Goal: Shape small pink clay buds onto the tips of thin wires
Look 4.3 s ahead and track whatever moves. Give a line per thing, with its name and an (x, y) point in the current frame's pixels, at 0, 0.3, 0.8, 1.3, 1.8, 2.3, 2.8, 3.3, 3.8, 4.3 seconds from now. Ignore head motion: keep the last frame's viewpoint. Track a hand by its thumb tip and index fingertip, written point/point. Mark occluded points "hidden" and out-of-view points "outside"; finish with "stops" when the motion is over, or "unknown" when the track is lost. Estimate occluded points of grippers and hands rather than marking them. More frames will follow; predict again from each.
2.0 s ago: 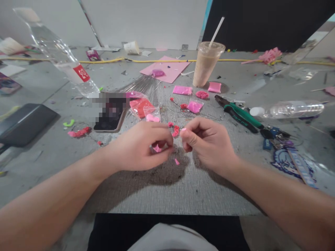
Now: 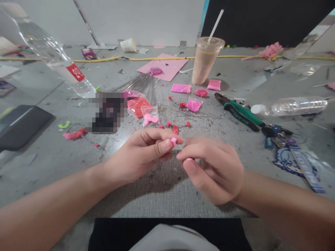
left hand: (176, 142)/(183, 145) (175, 144)/(180, 145) (177, 151)/(185, 158) (173, 140)/(179, 147) (176, 148)/(189, 146) (174, 143)/(187, 145) (177, 146)/(193, 141) (177, 145)/(193, 140) (170, 149)/(187, 149) (170, 149)/(196, 145)
right hand: (185, 165)/(180, 168) (185, 169)/(173, 159) (188, 175)/(173, 160) (189, 171)/(171, 156) (186, 176)/(166, 157) (184, 157)/(185, 168) (177, 148)/(186, 165) (176, 148)/(186, 164) (177, 147)/(186, 161) (175, 147)/(186, 160)

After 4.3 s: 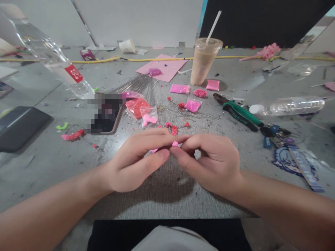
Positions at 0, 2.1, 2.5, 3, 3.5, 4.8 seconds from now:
thin wire with pink clay bud: (175, 144) (175, 157) stops
small lump of pink clay: (154, 150) hidden (159, 147) (166, 140) (166, 140) hidden
left hand: (169, 150)/(194, 145) (171, 156)/(172, 156) (156, 153)/(159, 152) (168, 144)/(167, 140) (171, 146)/(170, 141) (173, 142)/(168, 148)
right hand: (173, 148)/(184, 161) (187, 136)/(187, 151) (176, 143)/(178, 152) (175, 143)/(172, 143) (174, 144)/(172, 148) (173, 143)/(165, 144)

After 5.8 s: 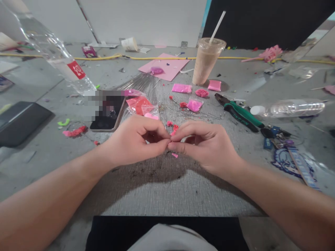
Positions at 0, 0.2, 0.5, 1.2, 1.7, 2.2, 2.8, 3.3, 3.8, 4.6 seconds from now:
thin wire with pink clay bud: (175, 155) (175, 155) (175, 155) (176, 156) (173, 133) (175, 143) (175, 139) (175, 138) (175, 137) (178, 141)
left hand: (169, 143)/(166, 148) (170, 143)/(166, 149) (171, 142)/(172, 142) (176, 155)/(176, 156) (173, 136)/(180, 135) (178, 144)/(180, 149) (174, 140)/(182, 144) (176, 139)/(174, 153) (176, 141)/(179, 150) (180, 148)/(189, 141)
right hand: (167, 147)/(173, 144) (165, 151)/(173, 145) (176, 148)/(182, 150) (187, 125)/(196, 143) (198, 134)/(188, 152) (179, 152)/(181, 168) (184, 163)/(172, 160) (187, 162)/(170, 151) (193, 157)/(182, 158) (181, 150)/(196, 167)

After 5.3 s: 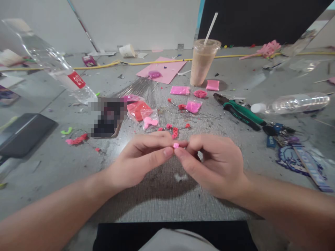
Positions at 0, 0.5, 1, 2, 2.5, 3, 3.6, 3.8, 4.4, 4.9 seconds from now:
thin wire with pink clay bud: (176, 146) (177, 149) (175, 153) (181, 157) (175, 139) (175, 137) (174, 136) (174, 136) (176, 136) (177, 138)
left hand: (172, 152)/(186, 145) (172, 155)/(193, 147) (171, 153)/(194, 148) (176, 156)/(185, 159) (178, 144)/(177, 144) (175, 142)/(176, 137) (172, 139)/(169, 133) (170, 137)/(169, 132) (172, 140)/(171, 137) (175, 140)/(171, 143)
right hand: (177, 151)/(194, 167) (176, 154)/(193, 168) (170, 161)/(193, 169) (188, 122)/(194, 141) (183, 128)/(187, 143) (176, 143)/(177, 140) (175, 142)/(177, 142) stops

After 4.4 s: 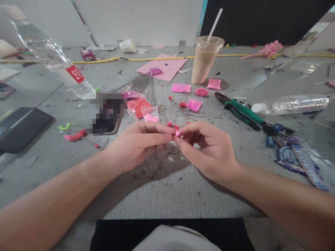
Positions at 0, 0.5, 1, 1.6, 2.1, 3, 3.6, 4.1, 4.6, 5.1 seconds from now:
thin wire with pink clay bud: (178, 134) (179, 135) (177, 138) (176, 135) (177, 136) (175, 138) (175, 137) (173, 133) (175, 132) (166, 156)
left hand: (173, 138)/(173, 135) (177, 137)/(172, 141) (174, 138)/(172, 141) (174, 135)/(173, 137) (175, 136)/(175, 140) (175, 137)/(176, 141) (175, 137)/(174, 144) (175, 133)/(174, 142) (167, 126)/(175, 136) (161, 143)/(162, 144)
right hand: (177, 142)/(179, 139) (179, 141)/(179, 141) (177, 145)/(177, 143) (177, 139)/(178, 138) (178, 140)/(178, 139) (180, 141)/(178, 142) (180, 140)/(177, 142) (178, 139)/(176, 140) (180, 137)/(175, 137) (167, 156)/(170, 161)

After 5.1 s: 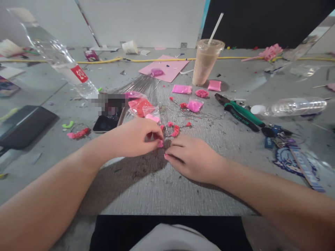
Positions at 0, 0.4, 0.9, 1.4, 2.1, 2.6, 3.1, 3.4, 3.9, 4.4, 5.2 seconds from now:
small lump of pink clay: (160, 144) (163, 138) (169, 135) (168, 140) (164, 140) (160, 143) hidden hidden hidden hidden hidden
left hand: (162, 142)/(163, 143) (164, 143)/(165, 140) (175, 139)/(172, 138) (176, 143)/(171, 143) (169, 144)/(167, 147) (163, 147)/(161, 144) (175, 142)/(169, 151) (173, 139)/(167, 149) (169, 142)/(164, 148) (167, 138)/(165, 146) (165, 143)/(160, 145)
right hand: (167, 155)/(170, 160) (171, 148)/(170, 152) (177, 139)/(173, 141) (177, 144)/(177, 149) (172, 142)/(175, 146) (171, 140)/(171, 141) (174, 145)/(165, 141) (176, 144)/(163, 138) (173, 143)/(165, 141) (168, 142)/(171, 136) (174, 138)/(173, 140)

